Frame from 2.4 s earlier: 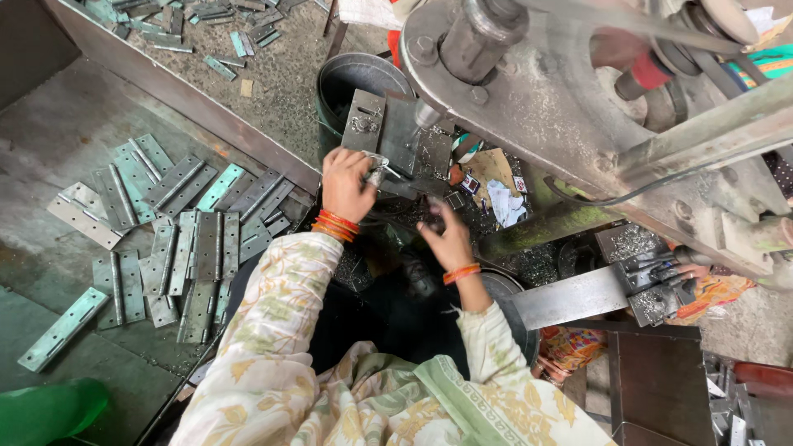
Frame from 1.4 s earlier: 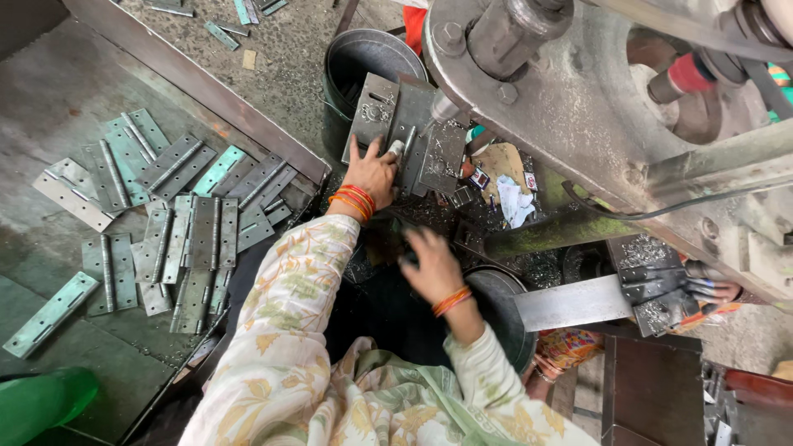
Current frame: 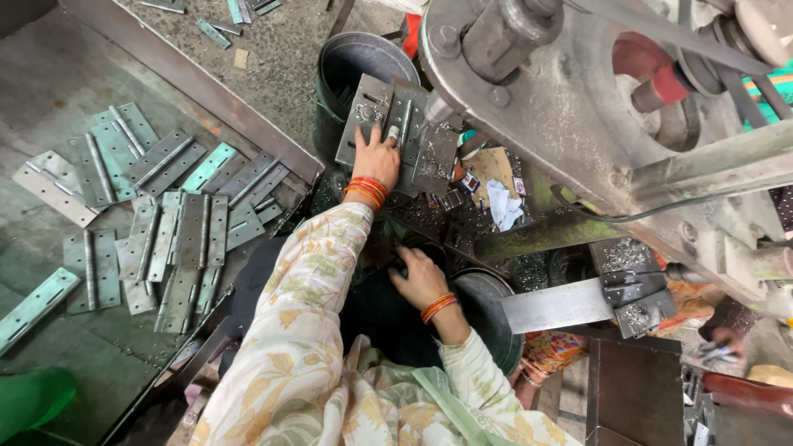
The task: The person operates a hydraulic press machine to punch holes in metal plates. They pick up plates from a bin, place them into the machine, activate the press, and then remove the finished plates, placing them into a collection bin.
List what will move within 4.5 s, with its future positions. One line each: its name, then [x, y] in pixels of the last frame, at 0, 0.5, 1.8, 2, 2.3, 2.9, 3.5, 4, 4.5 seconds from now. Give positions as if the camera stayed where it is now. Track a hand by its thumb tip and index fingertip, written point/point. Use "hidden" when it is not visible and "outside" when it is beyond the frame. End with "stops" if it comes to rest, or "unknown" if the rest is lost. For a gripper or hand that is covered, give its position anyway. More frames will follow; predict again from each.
steel butt hinge: [404, 126] [405, 126] [410, 111] [409, 112] [408, 115] [408, 115] [408, 115] hidden hidden
steel butt hinge: [146, 239] [146, 239] [146, 239] [146, 239] [146, 239] [145, 230] [169, 230] [403, 146] [406, 125]
metal machine lever with black grip: [399, 264] [397, 270] [388, 284] [390, 283] [413, 252] [409, 250] [401, 258] stops
left hand: [396, 154]/[394, 148] [388, 166]/[393, 153] [398, 151]/[395, 137] [394, 162]/[391, 139] [318, 163]/[310, 131] [187, 261]/[165, 230] [176, 245]/[149, 216] [383, 199]/[384, 173] [371, 190]/[383, 166]
right hand: [393, 273]/[400, 249] [389, 278]/[394, 255] [380, 290]/[385, 266] [383, 293]/[389, 269] [403, 260]/[406, 239] [397, 257]/[401, 239] [391, 265]/[394, 245] [392, 268]/[396, 247] [390, 271]/[396, 248]

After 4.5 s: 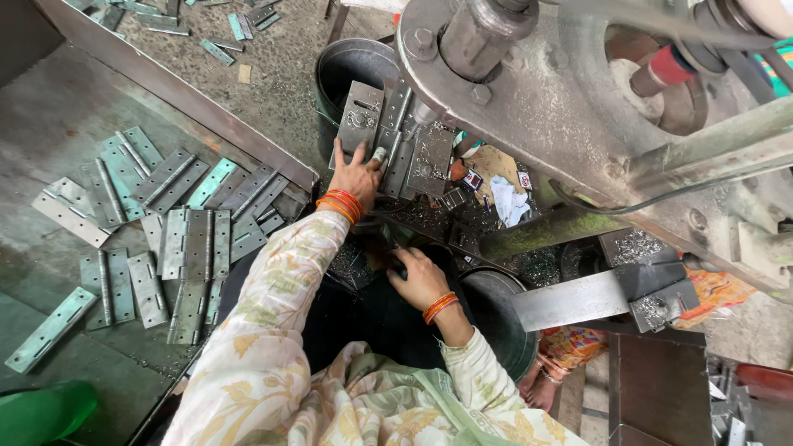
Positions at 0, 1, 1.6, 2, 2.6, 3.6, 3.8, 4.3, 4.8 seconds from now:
steel butt hinge: [398, 126] [400, 108] [393, 138] [393, 140] [398, 122] [397, 128] [396, 128] [400, 113] [391, 121]
metal machine lever with black grip: [398, 265] [397, 272] [399, 269] [393, 289] [400, 279] [393, 287] [400, 275] [392, 288] [400, 269]
left hand: [368, 194]/[379, 169] [390, 167]/[386, 155] [391, 171]/[381, 171] [385, 173]/[381, 164] [395, 152]/[393, 145] [392, 171]/[393, 151] [390, 168]/[391, 147] [394, 150]/[390, 140] [389, 157]/[385, 147]
right hand: [390, 274]/[395, 250] [390, 281]/[393, 261] [393, 277]/[398, 253] [386, 294]/[390, 272] [391, 285]/[396, 265] [387, 294]/[391, 274] [390, 284]/[396, 261] [385, 290]/[389, 269] [392, 277]/[396, 254]

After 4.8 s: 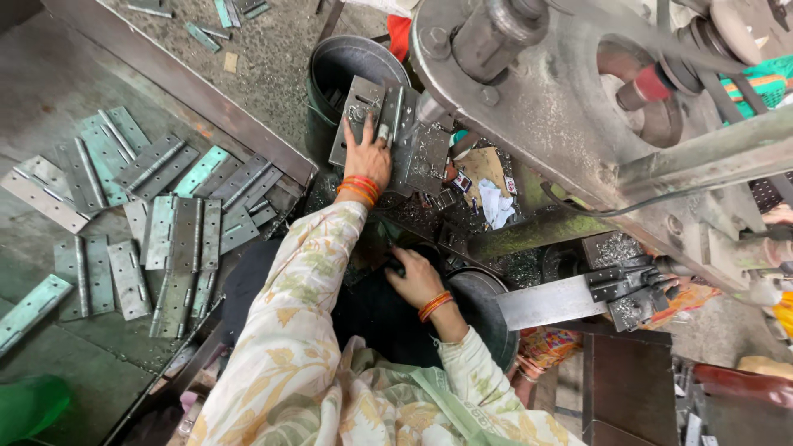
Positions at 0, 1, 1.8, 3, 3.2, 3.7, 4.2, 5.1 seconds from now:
steel butt hinge: [395, 116] [375, 158] [385, 168] [392, 146] [394, 137] [398, 131] [402, 125] [402, 113]
metal machine lever with black grip: [395, 264] [394, 249] [402, 201] [401, 264] [387, 285] [402, 264] [387, 287] [388, 287]
left hand: [389, 153]/[385, 143] [356, 156]/[350, 146] [371, 171]/[369, 146] [379, 172]/[376, 163] [384, 165]/[382, 154] [390, 161]/[387, 158] [390, 168]/[387, 158] [393, 161]/[388, 138]
right hand: [388, 272]/[392, 249] [385, 255]/[392, 233] [400, 204]/[403, 186] [394, 270]/[398, 247] [382, 292]/[388, 262] [395, 270]/[400, 244] [381, 296]/[387, 267] [381, 296]/[386, 267]

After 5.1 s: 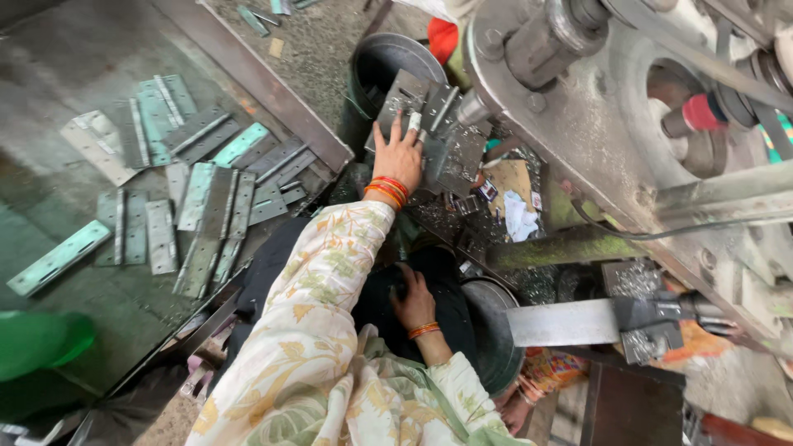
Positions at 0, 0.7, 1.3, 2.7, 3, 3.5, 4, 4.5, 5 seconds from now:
steel butt hinge: [228, 203] [229, 197] [225, 197] [435, 123] [435, 120] [438, 112] [438, 113] [430, 136] [436, 125]
metal machine lever with black grip: [400, 282] [423, 251] [422, 252] [397, 284] [401, 281] [406, 276] [415, 260] [399, 281] [405, 274]
left hand: [424, 158]/[422, 135] [232, 224]/[220, 204] [240, 221]/[230, 206] [411, 182]/[421, 166] [410, 178]/[419, 156] [421, 157]/[416, 150] [413, 160]/[416, 150] [410, 166]/[409, 156] [426, 149]/[423, 144]
right hand: [393, 290]/[401, 262] [414, 257]/[421, 234] [412, 258]/[419, 236] [388, 290]/[397, 262] [393, 291]/[402, 261] [398, 284]/[407, 256] [406, 266]/[415, 239] [391, 289]/[399, 262] [398, 281]/[407, 256]

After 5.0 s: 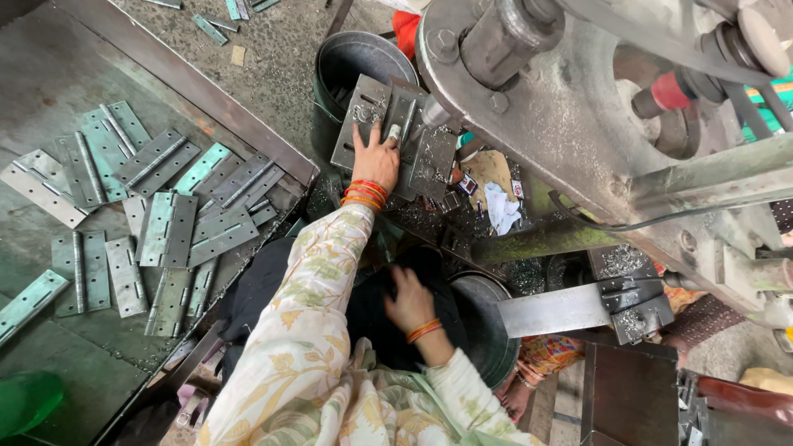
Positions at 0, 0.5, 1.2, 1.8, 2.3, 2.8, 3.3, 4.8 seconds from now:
steel butt hinge: [405, 126] [403, 128] [407, 112] [406, 111] [403, 113] [410, 115] [399, 124] [389, 167]
left hand: [398, 153]/[394, 148] [390, 166]/[392, 148] [397, 153]/[391, 147] [399, 152]/[391, 147] [397, 154]/[387, 151] [400, 145]/[391, 133] [385, 177]/[379, 171] [378, 204]/[371, 196]

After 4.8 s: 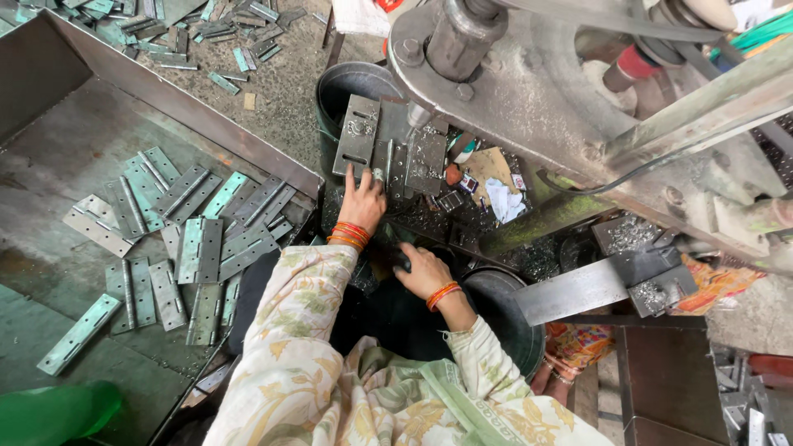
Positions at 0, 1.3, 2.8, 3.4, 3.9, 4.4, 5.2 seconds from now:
steel butt hinge: [389, 165] [385, 167] [394, 142] [398, 129] [397, 129] [399, 117] [396, 122]
metal machine lever with black grip: [403, 259] [397, 209] [399, 284] [408, 263] [404, 280] [401, 283] [414, 243]
left hand: [383, 200]/[376, 194] [376, 184]/[374, 164] [389, 170]/[386, 161] [392, 155]/[390, 154] [393, 170]/[389, 157] [395, 155]/[390, 149] [249, 250]/[228, 229]
right hand: [397, 270]/[401, 245] [395, 211]/[392, 190] [393, 293]/[396, 265] [403, 275]/[406, 249] [396, 290]/[400, 260] [396, 289]/[401, 263] [405, 250]/[407, 228]

